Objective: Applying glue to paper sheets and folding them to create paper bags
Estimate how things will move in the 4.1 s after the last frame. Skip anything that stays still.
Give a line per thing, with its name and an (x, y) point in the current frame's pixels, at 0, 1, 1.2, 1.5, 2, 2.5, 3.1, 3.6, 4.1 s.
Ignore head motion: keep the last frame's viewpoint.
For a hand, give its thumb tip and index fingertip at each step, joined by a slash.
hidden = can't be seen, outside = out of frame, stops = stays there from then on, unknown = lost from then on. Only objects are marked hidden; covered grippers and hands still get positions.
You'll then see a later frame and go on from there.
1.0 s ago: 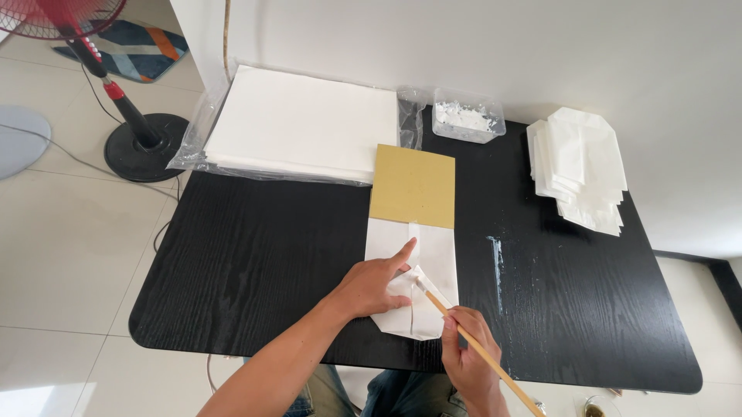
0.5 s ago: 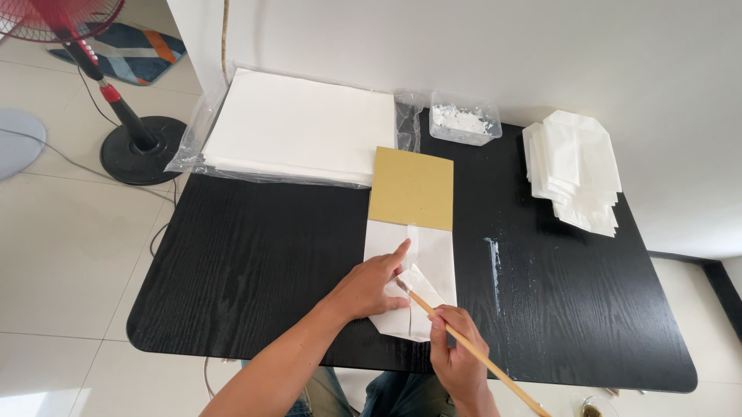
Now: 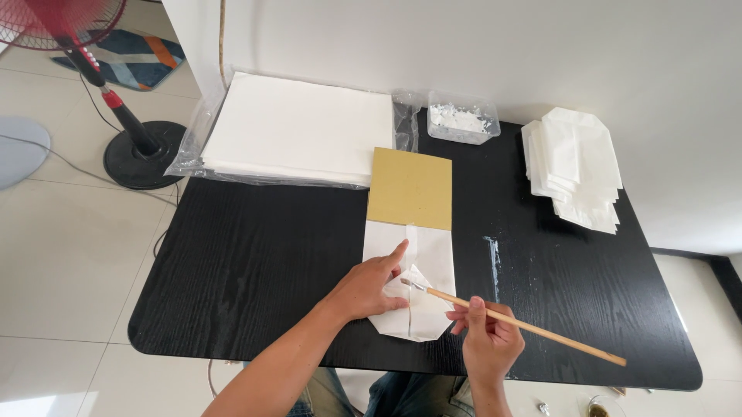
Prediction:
long wooden glue brush: (514, 322) (494, 340) (479, 346) (467, 346) (521, 341) (519, 317) (496, 341) (490, 342) (466, 352)
left hand: (409, 305)/(407, 240) (409, 306)/(407, 266) (410, 306)/(405, 277) stops
right hand: (475, 297)/(468, 308) (468, 323)/(469, 312) (450, 322)/(452, 312) (435, 320)/(438, 310) (482, 316)/(483, 312) (487, 290)/(481, 302) (470, 320)/(478, 314) (457, 321)/(464, 313) (441, 330)/(445, 322)

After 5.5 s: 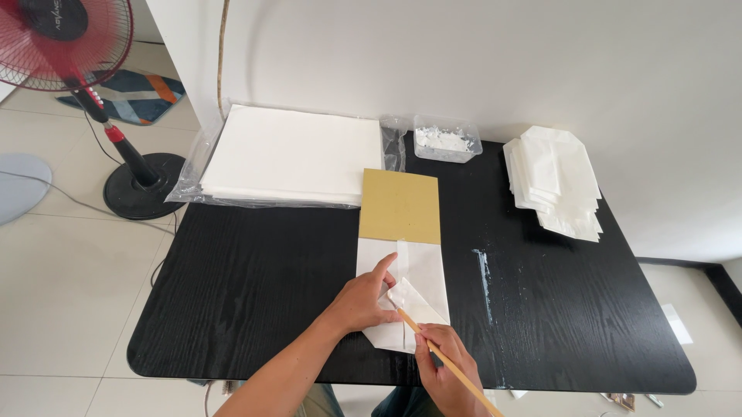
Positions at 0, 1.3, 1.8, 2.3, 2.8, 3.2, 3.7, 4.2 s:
long wooden glue brush: (446, 361) (496, 339) (504, 351) (507, 352) (491, 338) (497, 350) (487, 337) (511, 342)
right hand: (417, 340)/(420, 333) (458, 319)/(458, 315) (459, 326)/(461, 325) (466, 330)/(467, 330) (452, 317)/(455, 315) (458, 331)/(461, 330) (448, 321)/(452, 319) (464, 323)/(466, 323)

